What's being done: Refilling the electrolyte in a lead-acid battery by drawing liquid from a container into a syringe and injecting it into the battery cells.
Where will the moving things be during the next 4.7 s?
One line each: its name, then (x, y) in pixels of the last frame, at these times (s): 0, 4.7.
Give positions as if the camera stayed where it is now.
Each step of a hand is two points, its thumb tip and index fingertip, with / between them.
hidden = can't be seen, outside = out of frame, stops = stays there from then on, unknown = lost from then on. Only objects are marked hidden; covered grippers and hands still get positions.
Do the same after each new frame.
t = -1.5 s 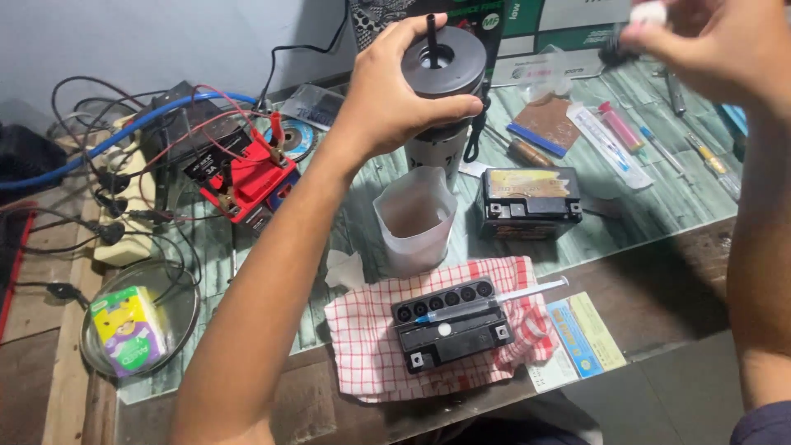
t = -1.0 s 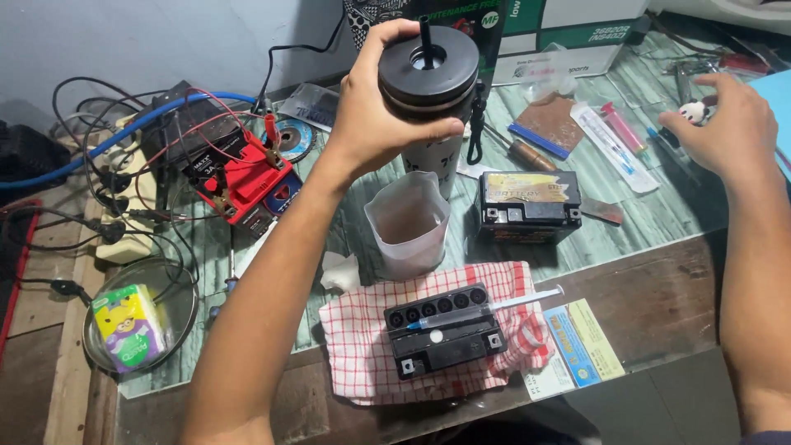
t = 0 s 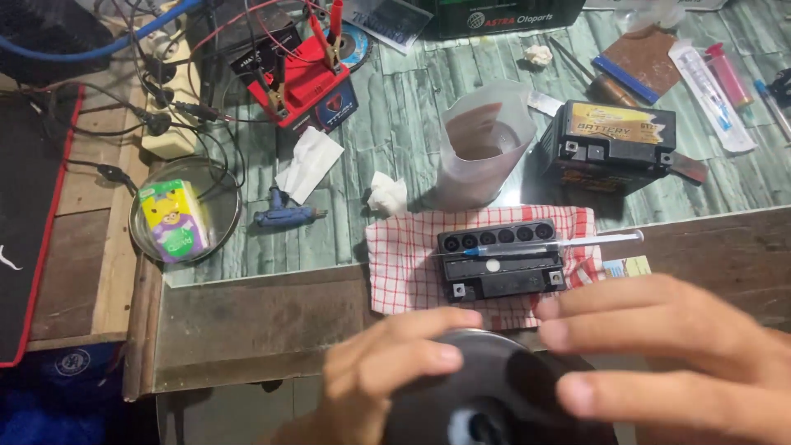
white patterned tumbler with black lid: (492, 398) (788, 161)
left hand: (448, 419)/(441, 359) (482, 254)/(467, 208)
right hand: outside/(572, 383) outside

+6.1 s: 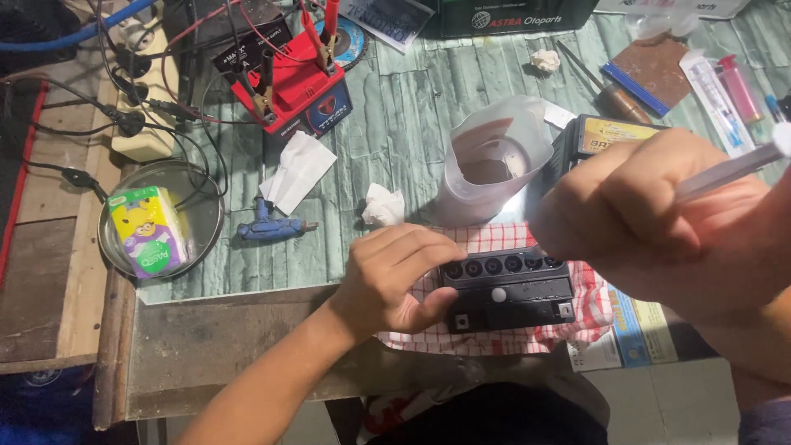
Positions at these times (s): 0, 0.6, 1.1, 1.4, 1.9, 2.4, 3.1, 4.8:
clear syringe with blue needle hub: (661, 198) (625, 221) (657, 219) (659, 219) (660, 220) (656, 224) (655, 222) (556, 251)
left hand: (454, 292)/(458, 258) (454, 292)/(461, 262) (465, 305)/(474, 263) stops
right hand: outside/(687, 242) (734, 163)/(661, 239) (589, 268)/(695, 241) (607, 268)/(700, 237) (582, 269)/(701, 249) (592, 267)/(704, 245) (594, 271)/(697, 241) (597, 249)/(676, 260)

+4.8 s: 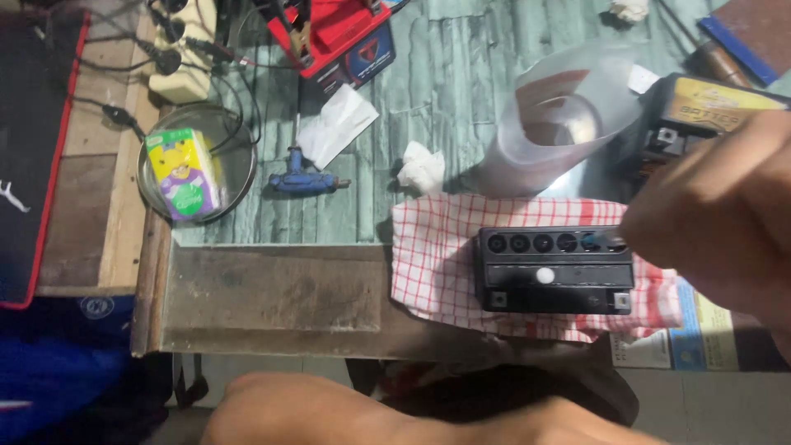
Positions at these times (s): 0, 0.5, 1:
clear syringe with blue needle hub: (613, 240) (608, 244) (587, 231)
right hand: (683, 243)/(790, 266) (732, 222)/(702, 258) (734, 219)/(767, 259)

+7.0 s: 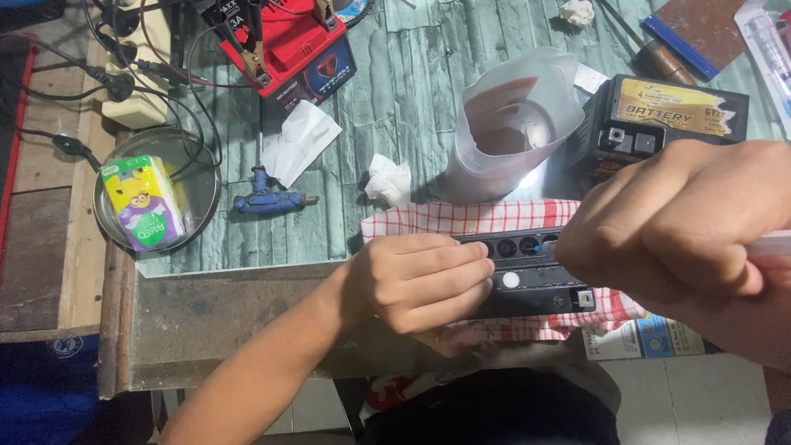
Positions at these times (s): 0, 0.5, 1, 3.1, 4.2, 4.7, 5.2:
clear syringe with blue needle hub: hidden hidden (665, 234) outside hidden (726, 388) (698, 345)
black battery with six open cells: (520, 274) (520, 274) (520, 274) (507, 256) (514, 253) (515, 255) (514, 265)
left hand: (481, 330)/(481, 286) (483, 332)/(481, 285) (484, 330)/(486, 286) (497, 309)/(483, 223) (507, 298)/(492, 225) (514, 306)/(493, 225) (510, 315)/(489, 224)

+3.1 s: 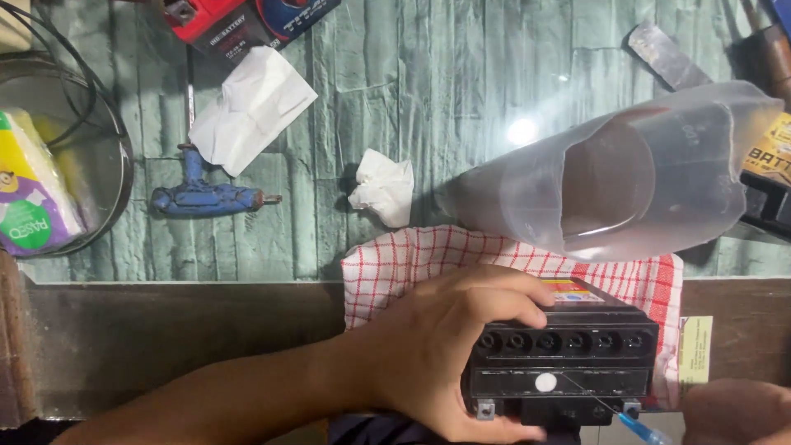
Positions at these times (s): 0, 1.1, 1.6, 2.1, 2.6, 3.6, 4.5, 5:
clear syringe with blue needle hub: (655, 438) hidden (698, 408) (735, 439) outside hidden (654, 370) (633, 395)
black battery with six open cells: (560, 365) (565, 349) (567, 355) (571, 386) (576, 393) (582, 421) (600, 439) (600, 439)
left hand: (535, 437)/(535, 316) (547, 414)/(543, 311) (552, 421)/(548, 318) (549, 440)/(549, 329) outside/(550, 308) outside/(568, 344) (617, 424)/(638, 394) (619, 440)/(688, 394)

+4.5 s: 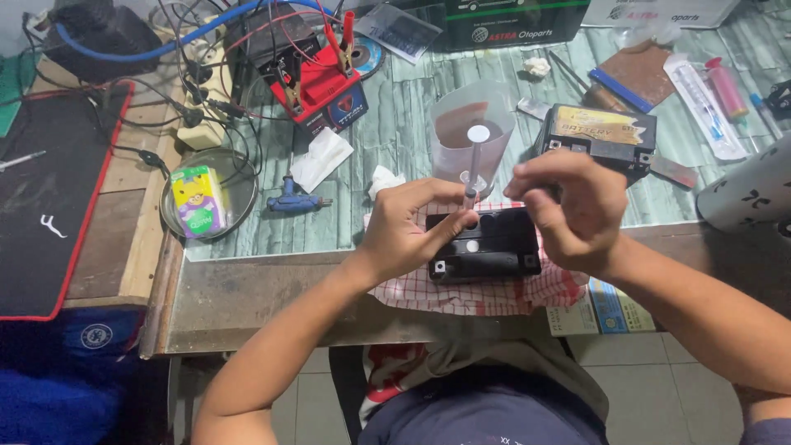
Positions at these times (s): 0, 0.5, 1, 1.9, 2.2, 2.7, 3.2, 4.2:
clear syringe with blue needle hub: (473, 177) (472, 193) (473, 185) (463, 189) (462, 190) (462, 191) (464, 192) (468, 202)
left hand: (474, 213)/(476, 195) (475, 220)/(467, 163) (471, 204)/(445, 131) (470, 212)/(457, 164) (464, 209)/(458, 168) (469, 212)/(459, 170) (471, 213)/(462, 173) (465, 212)/(468, 183)
right hand: (525, 193)/(515, 169) (484, 211)/(474, 190) (537, 173)/(498, 196) (510, 297)/(482, 208) (507, 288)/(486, 209) stops

